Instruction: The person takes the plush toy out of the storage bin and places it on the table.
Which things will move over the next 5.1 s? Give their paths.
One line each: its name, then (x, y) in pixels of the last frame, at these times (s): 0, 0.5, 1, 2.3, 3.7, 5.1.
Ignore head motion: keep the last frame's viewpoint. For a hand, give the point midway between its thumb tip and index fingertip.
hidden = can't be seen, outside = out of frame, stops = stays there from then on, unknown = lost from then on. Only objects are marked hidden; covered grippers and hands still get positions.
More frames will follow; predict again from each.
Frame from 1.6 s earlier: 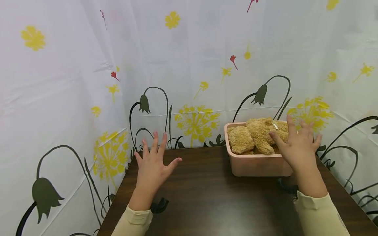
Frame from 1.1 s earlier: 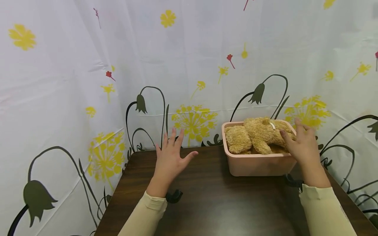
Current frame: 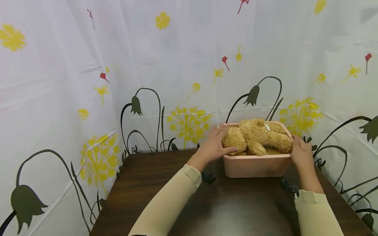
tan teddy bear: (254, 136) (254, 136) (260, 134) (249, 120) (233, 139) (216, 149)
left hand: (226, 136) (245, 129) (249, 130) (238, 116) (214, 138) (207, 148)

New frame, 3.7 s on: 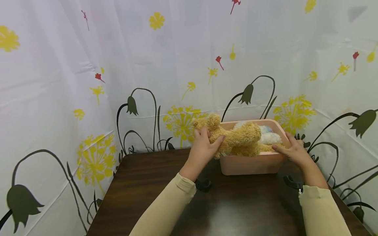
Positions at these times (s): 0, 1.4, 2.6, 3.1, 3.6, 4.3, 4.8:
tan teddy bear: (226, 136) (211, 146) (148, 142) (138, 145) (140, 145) (143, 145) (143, 143)
left hand: (209, 136) (203, 146) (141, 142) (130, 147) unknown

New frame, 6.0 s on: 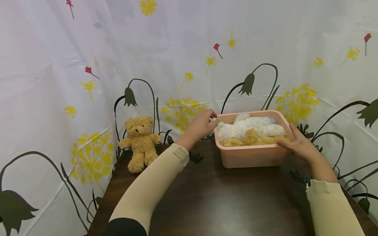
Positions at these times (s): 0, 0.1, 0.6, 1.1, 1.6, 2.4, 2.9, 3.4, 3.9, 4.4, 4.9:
white teddy bear: (249, 127) (249, 127) (249, 127) (254, 126) (254, 126) (249, 118) (249, 118) (250, 121) (240, 117) (229, 114) (202, 117)
left hand: (210, 119) (216, 120) (231, 120) (238, 123) (235, 124) (234, 125) (231, 120) (234, 114) (227, 108) (212, 104) (182, 104)

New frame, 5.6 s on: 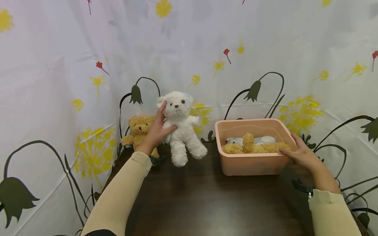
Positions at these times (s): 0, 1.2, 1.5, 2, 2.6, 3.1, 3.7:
white teddy bear: (180, 127) (184, 138) (184, 139) (184, 140) (188, 135) stops
left hand: (165, 115) (170, 127) (171, 128) (168, 123) (219, 111) (239, 123) (234, 137)

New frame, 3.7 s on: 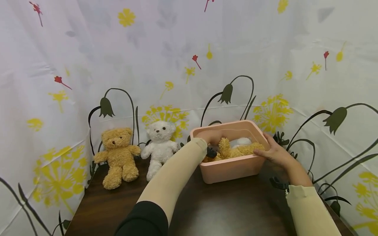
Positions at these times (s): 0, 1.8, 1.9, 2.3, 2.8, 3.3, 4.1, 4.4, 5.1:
gray plush husky: (237, 143) hidden hidden (233, 140) (227, 139) (223, 131) (154, 155) (126, 171) (113, 201)

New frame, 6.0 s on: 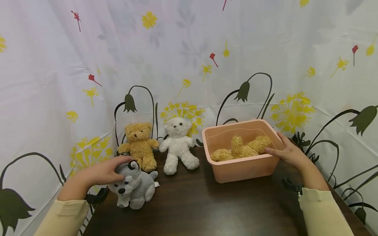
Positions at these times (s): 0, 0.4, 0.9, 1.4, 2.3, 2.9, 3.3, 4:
gray plush husky: (133, 186) (122, 188) stops
tan teddy bear: (242, 150) (242, 150) (242, 150) (242, 149) (243, 148) (240, 149) (232, 152) (220, 141)
left hand: (126, 167) (160, 149) (218, 146) (224, 156) (223, 149) (222, 144) (221, 142) (213, 125)

